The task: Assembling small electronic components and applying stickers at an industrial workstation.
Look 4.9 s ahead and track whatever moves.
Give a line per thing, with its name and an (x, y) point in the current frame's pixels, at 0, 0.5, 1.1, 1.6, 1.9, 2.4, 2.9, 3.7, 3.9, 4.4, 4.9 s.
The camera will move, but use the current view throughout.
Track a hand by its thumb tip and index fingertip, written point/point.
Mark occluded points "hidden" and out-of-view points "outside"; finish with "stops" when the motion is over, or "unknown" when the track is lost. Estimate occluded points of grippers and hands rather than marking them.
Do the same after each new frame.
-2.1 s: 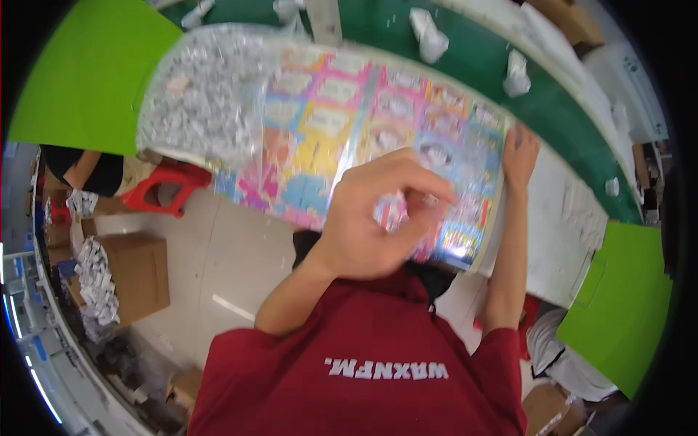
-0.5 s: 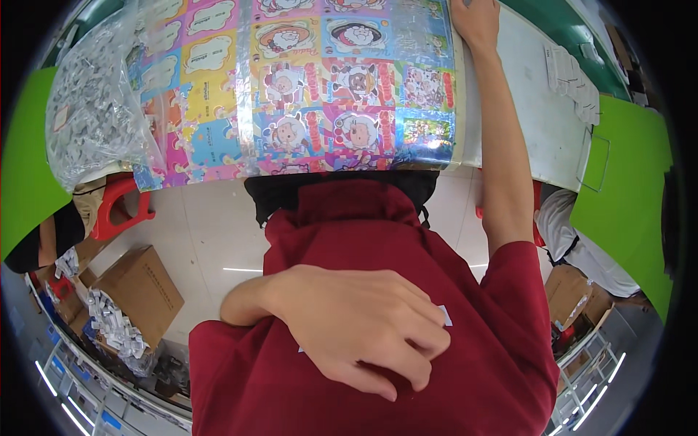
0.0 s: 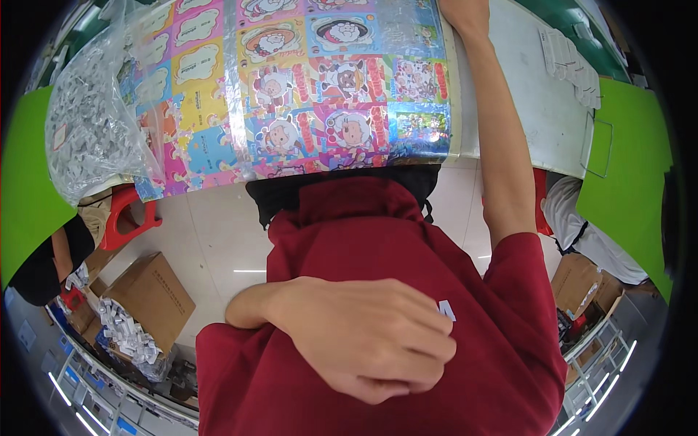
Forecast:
left hand: (409, 380)/(415, 372) (407, 387)/(410, 379) (407, 394)/(411, 383) (428, 355)/(428, 349) (432, 277)/(445, 269) (436, 259)/(448, 241) (428, 281)/(414, 254) (280, 135)/(285, 110) (209, 116)/(207, 106) (206, 110)/(205, 104) (217, 109)/(215, 102)

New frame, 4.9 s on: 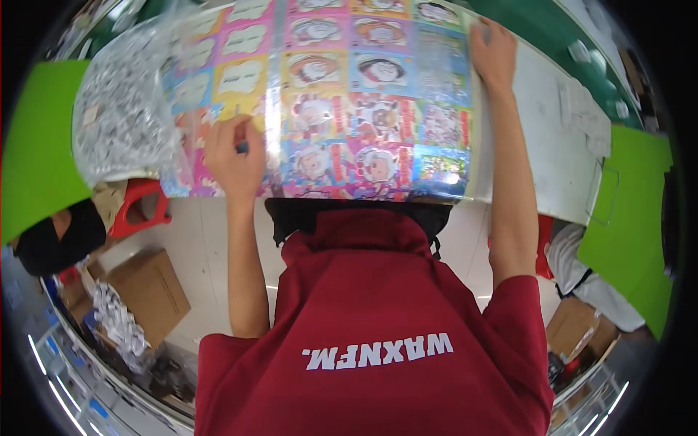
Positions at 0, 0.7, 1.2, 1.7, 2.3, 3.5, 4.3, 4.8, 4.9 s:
round white fan head with wires: (579, 51) (579, 51) (579, 51) (579, 51) (579, 51) (579, 51) (546, 22) (375, 83) (372, 83)
small white plastic hinge piece: hidden hidden hidden hidden hidden (224, 112) (299, 122) (292, 122) (305, 131)
left hand: (247, 125)/(246, 118) (249, 126)/(247, 122) (252, 127)/(250, 123) (250, 131)/(249, 126) (249, 131)/(248, 126) (232, 90)/(224, 85) (304, 105)/(301, 96) (307, 109)/(300, 95) (325, 120)/(307, 95)
right hand: (474, 25)/(482, 16) (473, 23)/(480, 14) (476, 26)/(482, 17) (477, 29)/(484, 19) (474, 30)/(480, 19) (466, 30)/(474, 21) (537, 30)/(552, 22) (368, 119)/(390, 71) (371, 134)/(390, 86)

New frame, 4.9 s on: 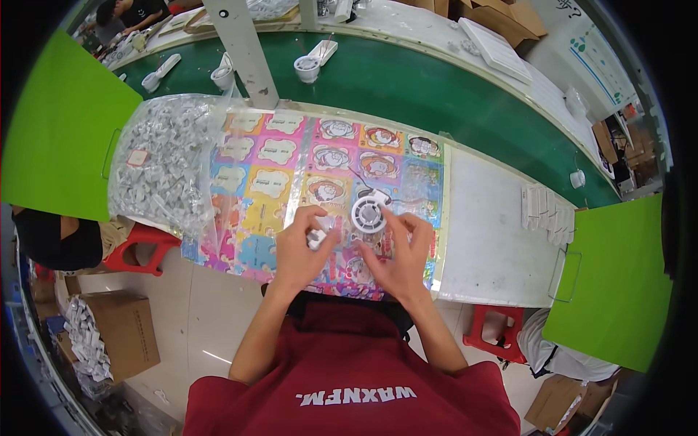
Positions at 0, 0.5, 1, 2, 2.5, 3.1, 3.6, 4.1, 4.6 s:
round white fan head with wires: (369, 215) (371, 210) (372, 219) (360, 255) (351, 263) (349, 257) (342, 260) (395, 275) (434, 245)
small white plastic hinge piece: (315, 238) (367, 271) (421, 238) (384, 254) (371, 258) (372, 251) (362, 254) (422, 268) (418, 229)
white rectangular fan handle shell: hidden hidden hidden hidden hidden (528, 207) (387, 206) (389, 206) (384, 223)
left hand: (331, 231)/(321, 211) (389, 278)/(385, 236) (375, 235)/(373, 197) (374, 260)/(373, 247) (361, 255)/(361, 249) (361, 253)/(364, 243) (346, 256)/(355, 245) (387, 274)/(403, 246) (369, 230)/(393, 193)
right hand: (363, 247)/(382, 213) (369, 284)/(373, 263) (416, 252)/(428, 224) (381, 265)/(388, 241) (366, 270)/(370, 247) (518, 222)/(524, 220) (394, 234)/(397, 223) (379, 291)/(408, 250) (418, 255)/(437, 226)

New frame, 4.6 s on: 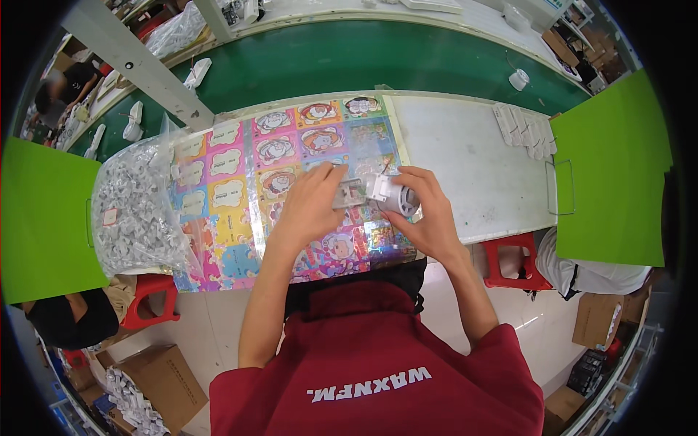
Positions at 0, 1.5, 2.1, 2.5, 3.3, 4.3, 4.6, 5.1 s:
round white fan head with wires: (401, 198) (405, 176) (391, 68) stops
round white fan head with wires: (519, 78) (519, 78) (519, 78) (496, 67) (203, 164) (168, 250) (175, 246) (263, 242)
small white plastic hinge piece: (378, 187) (379, 172) hidden hidden hidden hidden hidden hidden
small white plastic hinge piece: hidden hidden hidden hidden hidden hidden (290, 191) (335, 211)
white rectangular fan handle shell: (345, 193) (347, 164) (371, 50) stops
left hand: (335, 206)/(344, 162) (320, 201)/(315, 173) (298, 206)/(298, 198) (292, 205)/(292, 199) (294, 207)/(272, 183) (289, 224)/(259, 202) (295, 223)/(265, 194) (326, 229)/(313, 209)
right hand: (389, 213)/(397, 178) (397, 194)/(391, 168) (413, 105)/(430, 83) (498, 76)/(506, 66) (308, 193)/(316, 154) (184, 186)/(180, 179) (302, 192)/(290, 180) (343, 219)/(338, 194)

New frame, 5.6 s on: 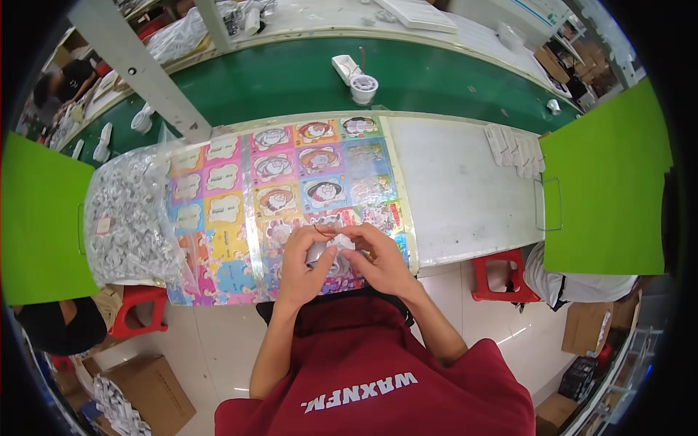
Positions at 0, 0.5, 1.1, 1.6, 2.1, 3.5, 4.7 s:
round white fan head with wires: (325, 257) (329, 269) (315, 260) (311, 264) (372, 245) (374, 224) (386, 85)
small white plastic hinge piece: (341, 243) (349, 257) (337, 247) (332, 247) (390, 240) (347, 225) hidden
white rectangular fan handle shell: hidden hidden (487, 140) (325, 202) (322, 202) (329, 225) (373, 62)
left hand: (332, 250)/(326, 241) (337, 258)/(332, 255) (326, 250)/(323, 243) (322, 253)/(321, 247) (361, 245)/(364, 221) (345, 242)/(341, 211) (295, 220)/(292, 211)
right hand: (349, 252)/(340, 228) (354, 270)/(349, 243) (488, 155)/(492, 157) (354, 220)/(352, 212) (364, 258)/(378, 222) (372, 237)/(353, 206) (398, 135)/(402, 123)

